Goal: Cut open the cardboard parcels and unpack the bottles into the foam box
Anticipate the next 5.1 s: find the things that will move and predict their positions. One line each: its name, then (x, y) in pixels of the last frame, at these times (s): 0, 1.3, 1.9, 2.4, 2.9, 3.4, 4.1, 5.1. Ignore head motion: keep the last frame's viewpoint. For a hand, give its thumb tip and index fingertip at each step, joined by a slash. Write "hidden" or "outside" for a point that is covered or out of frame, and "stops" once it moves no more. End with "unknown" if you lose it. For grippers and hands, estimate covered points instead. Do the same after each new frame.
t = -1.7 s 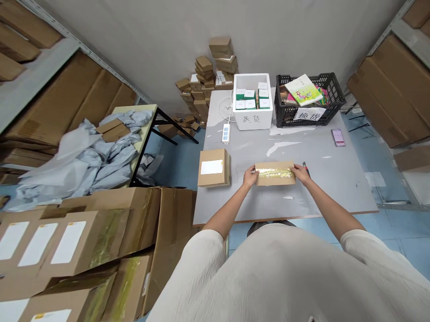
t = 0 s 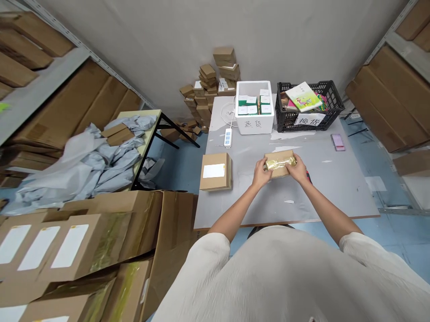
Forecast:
taped cardboard parcel: (279, 164) (268, 166) (279, 171) (277, 172) stops
red and black utility knife: (308, 176) (308, 176) (308, 176) (308, 176) (311, 172) (313, 169) (264, 170) (259, 171)
left hand: (272, 169)/(268, 157) (260, 166)/(256, 162) (264, 173)/(263, 168) (261, 176)/(258, 170) (261, 176)/(255, 169) (261, 176)/(258, 169) (264, 175)/(262, 167) (264, 175)/(262, 167)
right hand: (287, 164)/(291, 153) (285, 171)/(287, 167) (295, 171)/(295, 168) (300, 173)/(297, 171) (304, 181)/(309, 177) (308, 176)/(310, 176) (276, 172)/(274, 170) (275, 172)/(274, 172)

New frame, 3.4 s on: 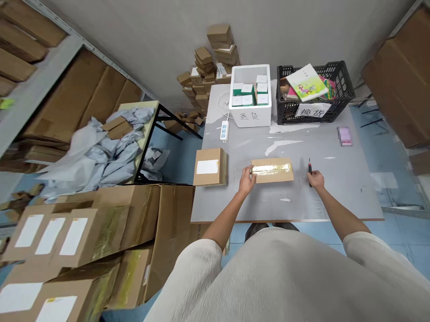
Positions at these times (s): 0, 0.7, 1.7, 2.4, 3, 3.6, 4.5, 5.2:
red and black utility knife: (310, 171) (255, 174) (251, 174) (254, 174) (277, 170) (302, 169) (306, 169) (306, 175)
left hand: (256, 174)/(253, 166) (259, 173)/(257, 164) (259, 173)/(257, 164) (259, 173)/(257, 164) (258, 173)/(256, 164) (255, 172)/(255, 164) (281, 180)/(284, 171) (279, 183)/(282, 172)
right hand: (308, 174)/(310, 173) (270, 171)/(269, 168) (269, 171)/(269, 170) (270, 169)/(271, 170) (289, 166)/(289, 168) (307, 167)/(305, 167) (307, 166)/(304, 166) (302, 176)/(300, 176)

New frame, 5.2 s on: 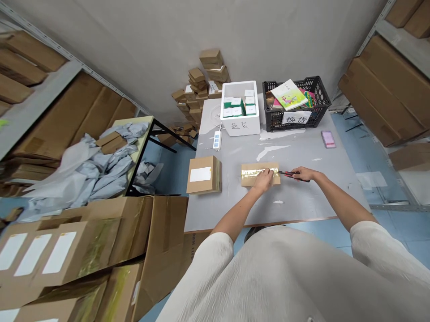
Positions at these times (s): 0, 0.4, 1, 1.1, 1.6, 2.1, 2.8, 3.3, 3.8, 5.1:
red and black utility knife: (290, 174) (287, 172) (288, 178) (289, 178) (290, 174) (290, 177) (291, 177) (291, 176) (291, 173) (275, 163)
left hand: (270, 186)/(273, 176) (270, 187)/(272, 177) (270, 187)/(273, 176) (270, 187)/(274, 176) (268, 173)/(271, 166) (268, 173)/(273, 165) (266, 174)/(271, 167) (265, 175)/(271, 168) (265, 176)/(271, 168) (260, 184)/(258, 174)
right hand: (291, 178)/(290, 178) (290, 175)/(288, 175) (286, 181)/(289, 181) (288, 181)/(290, 181) (293, 176)/(289, 176) (292, 181)/(286, 175) (292, 179)/(288, 173) (293, 179)/(289, 173) (294, 176)/(290, 171) (275, 168)/(274, 165)

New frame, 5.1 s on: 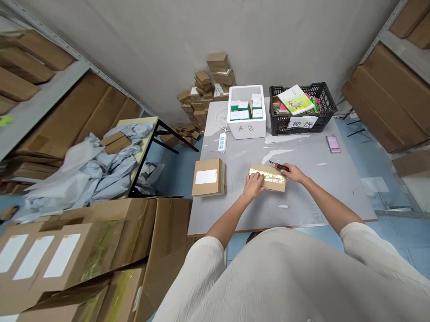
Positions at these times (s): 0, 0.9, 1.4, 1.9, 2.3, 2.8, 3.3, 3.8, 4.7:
red and black utility knife: (282, 166) (277, 157) (287, 163) (288, 176) (293, 173) (291, 174) (289, 177) (293, 183) (293, 184)
left hand: (266, 188)/(264, 177) (281, 186)/(269, 171) (264, 192)/(267, 170) (263, 186)/(269, 170) (273, 183)/(273, 173) (271, 188)/(274, 177) stops
right hand: (281, 171)/(280, 168) (272, 153)/(276, 156) (283, 160)/(285, 162) (285, 173)/(286, 175) (292, 173)/(293, 173) (293, 174)/(290, 175) (289, 178)/(288, 179) (291, 185)/(292, 185) (290, 187)/(293, 188)

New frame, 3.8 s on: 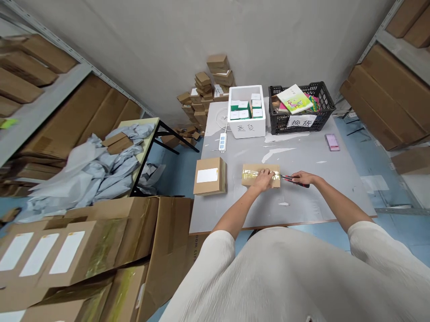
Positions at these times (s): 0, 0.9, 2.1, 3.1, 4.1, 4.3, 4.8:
red and black utility knife: (292, 180) (293, 181) (290, 178) (290, 178) (303, 174) (302, 174) (297, 179)
left hand: (271, 187)/(274, 177) (271, 188)/(275, 177) (270, 175)/(270, 163) (271, 174)/(270, 166) (265, 186)/(261, 174) (262, 186)/(258, 174) (257, 185)/(244, 172)
right hand: (290, 182)/(292, 183) (290, 185)/(292, 185) (290, 181)/(287, 176) (293, 180)/(291, 174) (299, 179)/(304, 178) (298, 178)/(304, 176) (278, 176)/(277, 165)

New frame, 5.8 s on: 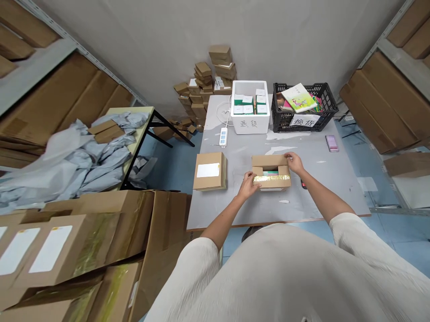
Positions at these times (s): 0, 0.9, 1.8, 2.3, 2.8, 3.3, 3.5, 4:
left hand: (259, 185)/(257, 176) (258, 197)/(266, 185) (259, 193)/(260, 167) stops
right hand: (287, 157)/(284, 155) (277, 173)/(284, 162) (287, 171)/(285, 161) (297, 176)/(296, 166) (271, 180)/(267, 177) (271, 181)/(267, 176) (273, 183)/(268, 176) (273, 170)/(273, 163)

